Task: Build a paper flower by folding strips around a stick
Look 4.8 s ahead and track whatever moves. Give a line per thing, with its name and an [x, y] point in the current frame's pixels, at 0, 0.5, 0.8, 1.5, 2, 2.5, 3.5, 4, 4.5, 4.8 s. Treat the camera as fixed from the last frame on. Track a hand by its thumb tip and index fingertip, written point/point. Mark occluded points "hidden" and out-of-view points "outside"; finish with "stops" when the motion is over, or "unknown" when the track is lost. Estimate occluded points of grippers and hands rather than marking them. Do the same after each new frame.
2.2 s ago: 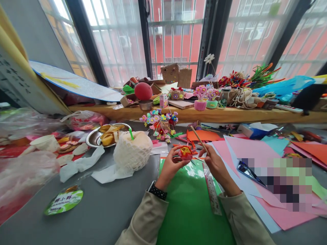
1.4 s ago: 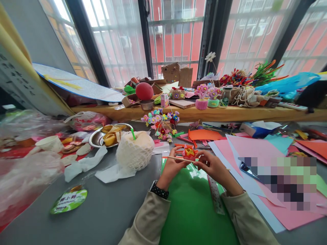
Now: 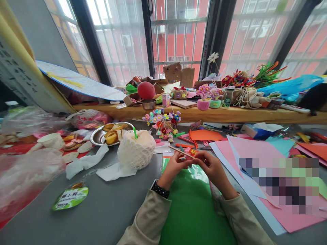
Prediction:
wooden stick: [185, 154] [185, 154] [186, 153] [187, 153] [215, 165] [214, 169] [185, 157] [181, 164] stops
left hand: [194, 161]/[189, 155] [193, 160]/[189, 157] [193, 159]/[188, 156] [190, 157]/[181, 147] [190, 162]/[194, 160] [190, 163]/[194, 164] [167, 145]/[170, 143] [187, 155]/[188, 146] [186, 154]/[189, 153] [187, 154]/[188, 149]
right hand: [194, 159]/[195, 160] [195, 158]/[194, 160] [194, 158]/[193, 160] [195, 157]/[196, 160] [193, 161]/[195, 162] [192, 164]/[197, 162] [195, 161]/[201, 164] [191, 165]/[198, 168] [191, 165]/[196, 167] [190, 164]/[196, 165]

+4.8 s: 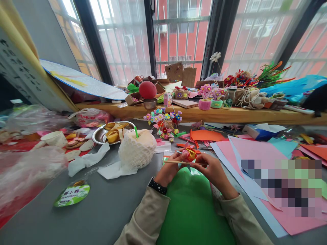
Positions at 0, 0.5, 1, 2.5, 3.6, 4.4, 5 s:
wooden stick: [182, 163] [182, 165] [181, 167] [204, 164] [210, 168] [212, 170] [205, 169]
left hand: [188, 153]/[189, 149] [188, 154]/[190, 151] [187, 155]/[190, 155] [189, 155]/[189, 145] [194, 163]/[192, 148] [187, 153]/[184, 145] [194, 161]/[195, 158]
right hand: [191, 164]/[196, 165] [190, 164]/[199, 166] [191, 165]/[199, 166] [195, 166]/[193, 150] [197, 162]/[197, 148] [200, 157]/[198, 153] [200, 156]/[199, 158]

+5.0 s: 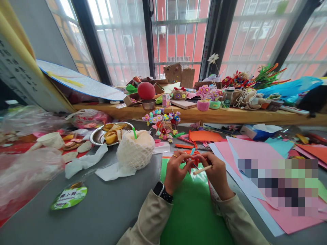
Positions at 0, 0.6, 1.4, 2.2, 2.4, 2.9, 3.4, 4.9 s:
red and yellow paper flower: [194, 160] [193, 158] [194, 167] [194, 179] [195, 180] [198, 182] stops
wooden stick: [203, 169] [201, 173] [200, 181] [202, 165] [202, 166] [200, 165] [199, 160] [194, 157]
left hand: [192, 161]/[194, 159] [191, 161]/[193, 158] [190, 162]/[192, 163] [192, 168]/[190, 166] [192, 170]/[190, 167] [194, 172]/[193, 170] [194, 173]/[191, 173] [193, 175]/[190, 174]
right hand: [198, 157]/[197, 158] [197, 158]/[194, 158] [196, 161]/[197, 163] [192, 167]/[194, 169] [193, 168]/[194, 168] [194, 169]/[194, 169] [192, 171]/[195, 173] [194, 171]/[196, 173]

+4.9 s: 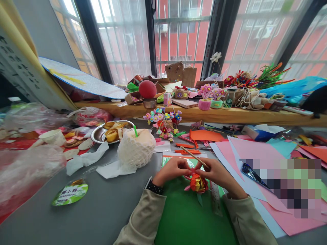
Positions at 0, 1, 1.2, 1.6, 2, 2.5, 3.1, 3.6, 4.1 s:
red and yellow paper flower: [198, 182] [198, 178] [197, 176] [197, 177] [197, 178] [200, 164] [195, 164] stops
wooden stick: [195, 157] [195, 156] [196, 156] [195, 160] [195, 162] [207, 152] [200, 154] [193, 164] [197, 153]
left hand: [194, 174]/[190, 173] [192, 168]/[193, 169] [193, 169]/[192, 166] [192, 170]/[191, 168] [193, 170]/[191, 169] [192, 159]/[194, 158] [197, 171]/[196, 159] [197, 169]/[196, 164] [197, 171]/[196, 163]
right hand: [194, 170]/[197, 173] [195, 165]/[197, 168] [195, 163]/[197, 165] [194, 165]/[197, 167] [194, 166]/[196, 168] [201, 155]/[200, 155] [201, 159]/[196, 154] [200, 160]/[195, 157] [200, 159]/[195, 157]

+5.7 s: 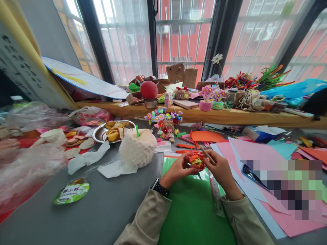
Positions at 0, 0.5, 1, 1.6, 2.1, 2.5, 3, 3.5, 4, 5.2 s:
red and yellow paper flower: [196, 161] [192, 160] [193, 159] [195, 163] [196, 163] [196, 164] [195, 159] [193, 158] [194, 151] [187, 149]
wooden stick: [208, 156] [200, 167] [211, 159] [216, 152] [217, 147] [217, 150] [215, 152] [214, 155] [216, 159] [188, 162]
left hand: [200, 171]/[196, 157] [198, 169]/[193, 158] [198, 167]/[193, 156] [199, 171]/[198, 161] [199, 171]/[198, 161] [200, 170]/[198, 162] [198, 166]/[196, 158] [194, 160]/[195, 156] [194, 162]/[189, 145] [183, 151]/[187, 149]
right hand: [202, 157]/[200, 154] [201, 159]/[195, 156] [206, 160]/[195, 154] [208, 160]/[198, 155] [208, 161]/[198, 155] [208, 161]/[197, 155] [208, 160]/[198, 152] [206, 158]/[198, 151] [203, 155]/[202, 157] [202, 162]/[194, 166]

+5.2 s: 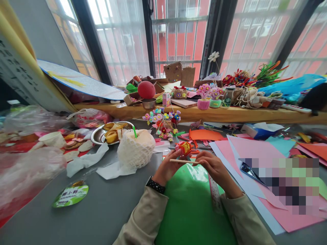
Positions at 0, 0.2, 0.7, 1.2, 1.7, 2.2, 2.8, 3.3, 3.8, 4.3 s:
red and yellow paper flower: [185, 149] [185, 149] [188, 154] [190, 157] [193, 155] [192, 157] [191, 158] [191, 159] stops
wooden stick: [186, 162] [183, 165] [182, 156] [181, 160] [186, 157] [213, 164] [213, 164] [213, 166] [216, 171] [217, 172]
left hand: [181, 150]/[185, 148] [182, 151]/[185, 149] [184, 152]/[189, 153] [185, 153]/[188, 157] [174, 146]/[178, 149] [191, 165]/[193, 163] [190, 164]/[191, 164] [190, 164]/[190, 163] [192, 165]/[192, 166] [193, 166]/[191, 165]
right hand: [200, 161]/[193, 165] [196, 163]/[195, 167] [194, 163]/[195, 160] [192, 165]/[195, 164] [195, 160]/[199, 162] [194, 163]/[195, 166] [193, 164]/[193, 165] [192, 162]/[192, 165] [194, 162]/[198, 167] [193, 163]/[198, 173]

